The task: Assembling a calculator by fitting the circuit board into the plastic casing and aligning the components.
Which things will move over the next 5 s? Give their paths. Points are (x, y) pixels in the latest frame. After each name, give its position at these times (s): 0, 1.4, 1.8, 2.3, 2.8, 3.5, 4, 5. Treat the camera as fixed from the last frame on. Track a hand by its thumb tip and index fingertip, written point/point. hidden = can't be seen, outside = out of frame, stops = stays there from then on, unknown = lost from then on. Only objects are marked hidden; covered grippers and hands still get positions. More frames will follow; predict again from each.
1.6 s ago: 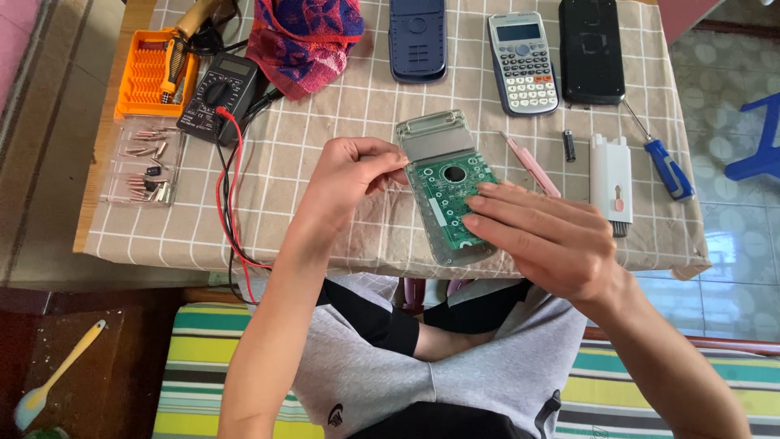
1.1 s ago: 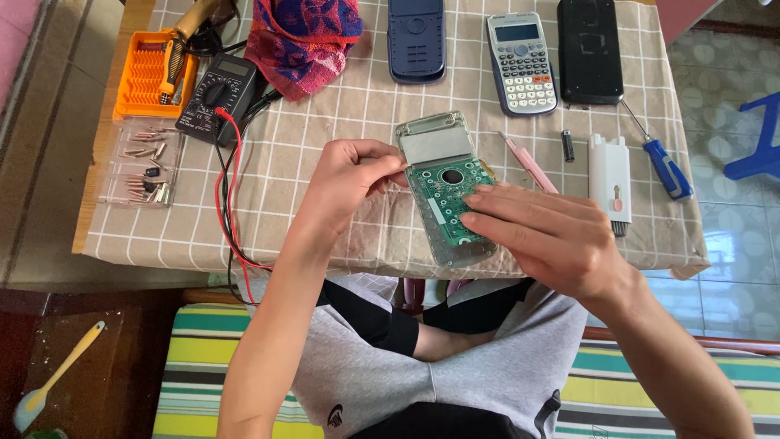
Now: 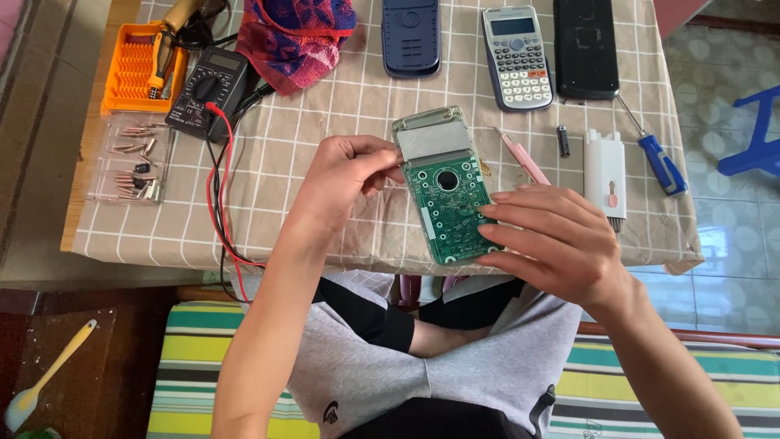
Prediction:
calculator casing with green circuit board: (444, 185) (456, 231) (451, 233) (450, 228) (455, 211) (455, 216) (460, 209) (459, 190)
left hand: (395, 157)/(402, 159) (406, 183)/(417, 187) (413, 192)/(416, 190) (413, 190)/(414, 187) (422, 187)/(423, 178) (424, 207)/(422, 182) (430, 237)/(424, 203) (423, 261)/(417, 216)
right hand: (476, 245)/(484, 232) (497, 165)/(487, 176) (494, 168)/(484, 177) (485, 170)/(477, 171) (492, 155)/(487, 159) (501, 156)/(495, 161) (512, 146)/(505, 152) (515, 132)/(505, 139)

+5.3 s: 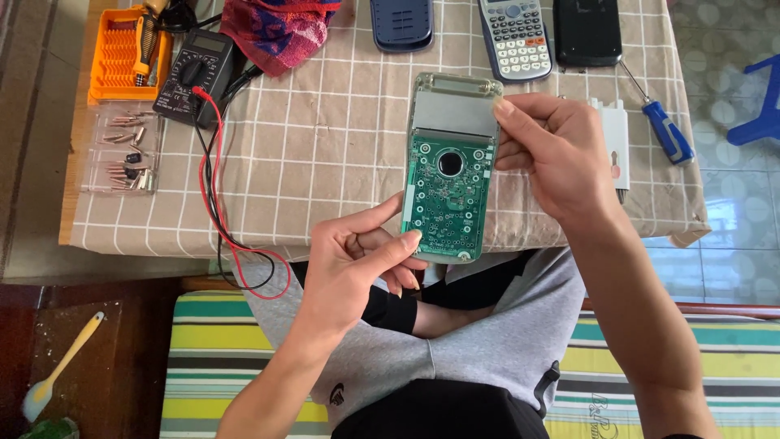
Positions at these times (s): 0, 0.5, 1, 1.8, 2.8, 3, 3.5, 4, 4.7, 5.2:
calculator casing with green circuit board: (451, 167) (420, 143) (420, 151) (425, 221) (426, 229) (428, 229) (425, 230) (423, 232) (421, 232) (427, 249)
left hand: (413, 242)/(407, 197) (392, 229)/(377, 181) (398, 235)/(379, 190) (411, 272)/(397, 245) (416, 285)/(409, 262) (417, 286)/(410, 261) (409, 266)/(401, 255) (407, 259)/(398, 254) (407, 254)/(400, 258) (410, 276)/(393, 281)
right hand: (502, 103)/(494, 109) (468, 224)/(455, 197) (463, 229)/(458, 201) (460, 276)/(459, 255) (455, 233)/(457, 260) (456, 233)/(457, 260) (452, 238)/(456, 263) (453, 236)/(455, 265) (453, 234)/(450, 262) (460, 259)/(468, 288)

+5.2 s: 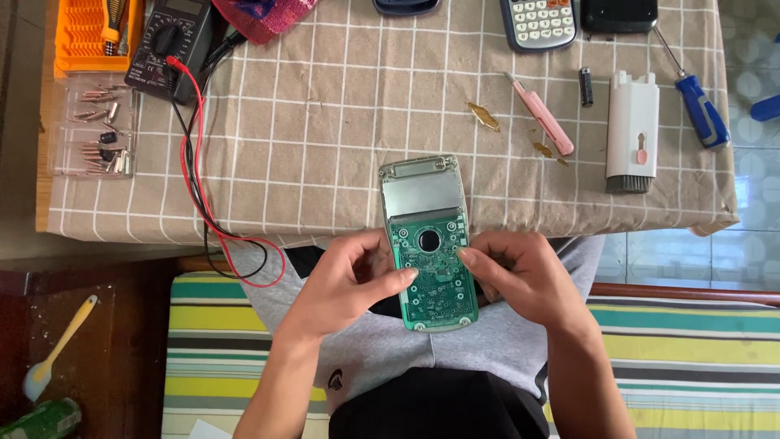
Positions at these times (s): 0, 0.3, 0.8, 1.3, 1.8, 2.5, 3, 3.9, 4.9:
calculator casing with green circuit board: (429, 243) (428, 236) (431, 228) (433, 228) (432, 227) (434, 228) (435, 231) (441, 235) (432, 196)
left hand: (409, 274)/(390, 280) (409, 262)/(378, 281) (413, 257)/(385, 277) (413, 254)/(391, 275) (410, 253)/(392, 276) (406, 275)/(411, 261) (406, 282)/(412, 256) (409, 303)/(420, 257) (403, 244)/(405, 207)
right hand: (465, 253)/(474, 285) (467, 247)/(472, 280) (466, 240)/(471, 271) (467, 241)/(469, 271) (467, 241)/(471, 274) (474, 240)/(476, 277) (478, 278)/(476, 282) (485, 288)/(484, 285) (462, 233)/(460, 236)

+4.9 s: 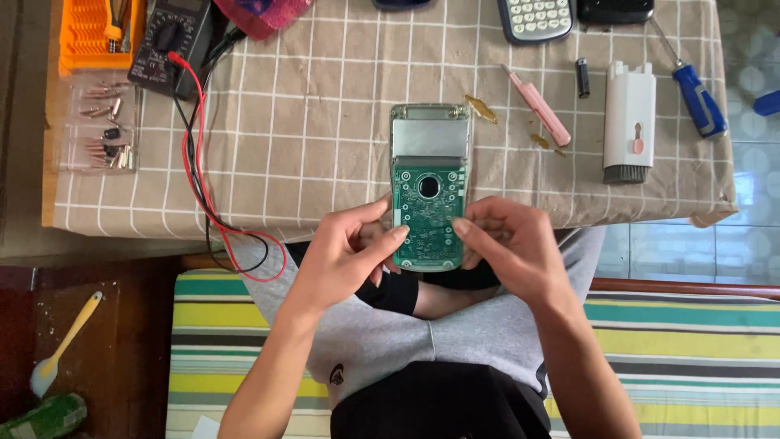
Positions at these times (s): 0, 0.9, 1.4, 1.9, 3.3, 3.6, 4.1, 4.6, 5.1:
calculator casing with green circuit board: (429, 188) (418, 226) (421, 270) (423, 281) (425, 278) (433, 290) (449, 265) (452, 245) (442, 242)
left hand: (401, 235)/(403, 200) (397, 256)/(381, 230) (395, 231)/(390, 225) (402, 239)/(394, 219) (415, 231)/(399, 208) (403, 239)/(416, 216) (398, 240)/(423, 211) (398, 238)/(413, 200) (387, 245)/(397, 203)
right hand: (459, 225)/(458, 228) (447, 256)/(445, 262) (451, 309)/(452, 312) (454, 322)/(457, 325) (460, 319)/(460, 324) (478, 327)/(473, 328) (508, 275)/(498, 275) (511, 237)/(497, 229) (502, 228)/(489, 215)

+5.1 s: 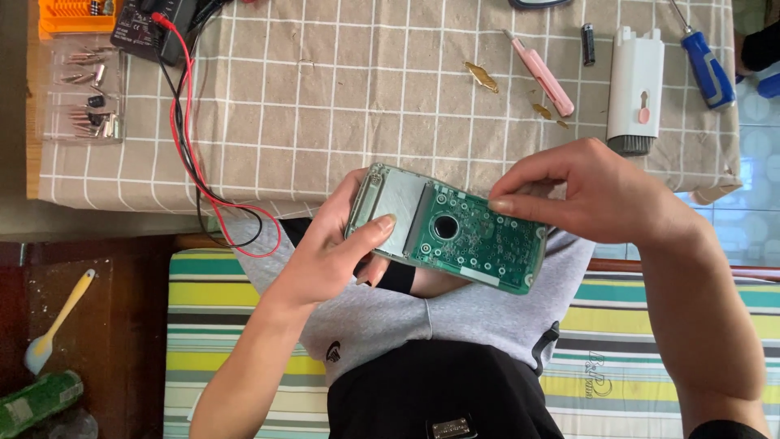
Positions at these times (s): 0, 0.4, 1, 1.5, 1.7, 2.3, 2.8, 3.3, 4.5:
calculator casing with green circuit board: (445, 227) (425, 200) (424, 206) (420, 209) (419, 216) (421, 228) (426, 211) (420, 234) (439, 208)
left hand: (388, 228)/(398, 185) (382, 199)/(375, 158) (391, 227)/(380, 157) (386, 232)/(366, 158) (385, 235)/(365, 156) (385, 246)/(368, 148) (386, 231)/(374, 173) (379, 244)/(374, 163) (407, 249)/(401, 163)
right hand: (506, 213)/(493, 200) (479, 185)/(469, 180) (482, 193)/(473, 184) (487, 191)/(474, 185) (488, 227)/(473, 197) (489, 235)/(474, 215) (495, 212)/(478, 200) (477, 238)/(476, 251) (488, 215)/(484, 239)

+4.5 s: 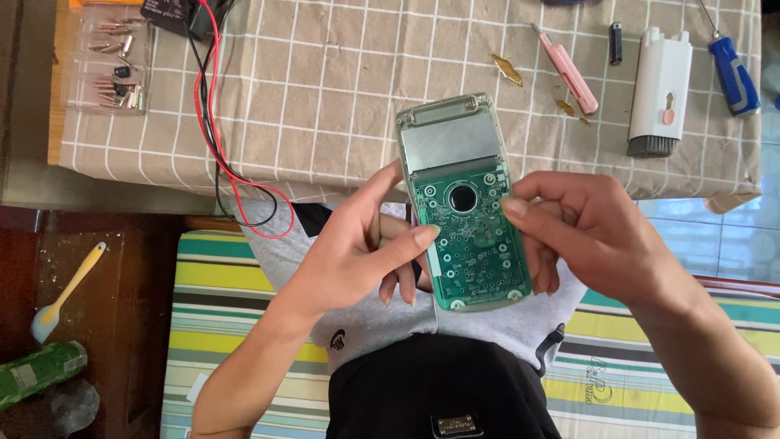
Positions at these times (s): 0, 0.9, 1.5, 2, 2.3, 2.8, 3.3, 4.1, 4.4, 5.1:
calculator casing with green circuit board: (462, 200) (459, 200) (463, 171) (444, 146) (438, 146) (446, 185) (444, 215) (450, 278) stops
left hand: (428, 240)/(424, 152) (423, 241)/(423, 154) (436, 252)/(433, 156) (416, 216)/(415, 133) (413, 209)/(406, 137) (419, 224)/(416, 170) (423, 204)/(412, 164) (430, 242)/(439, 209) (440, 254)/(453, 220) (442, 226)/(461, 194)
right hand: (512, 210)/(505, 235) (508, 219)/(500, 232) (512, 186)/(495, 199) (483, 157)/(471, 174) (479, 155)/(466, 168) (487, 194)/(471, 199) (483, 230)/(468, 225) (508, 217)/(497, 264) (498, 230)/(494, 254) (499, 223)/(495, 246)

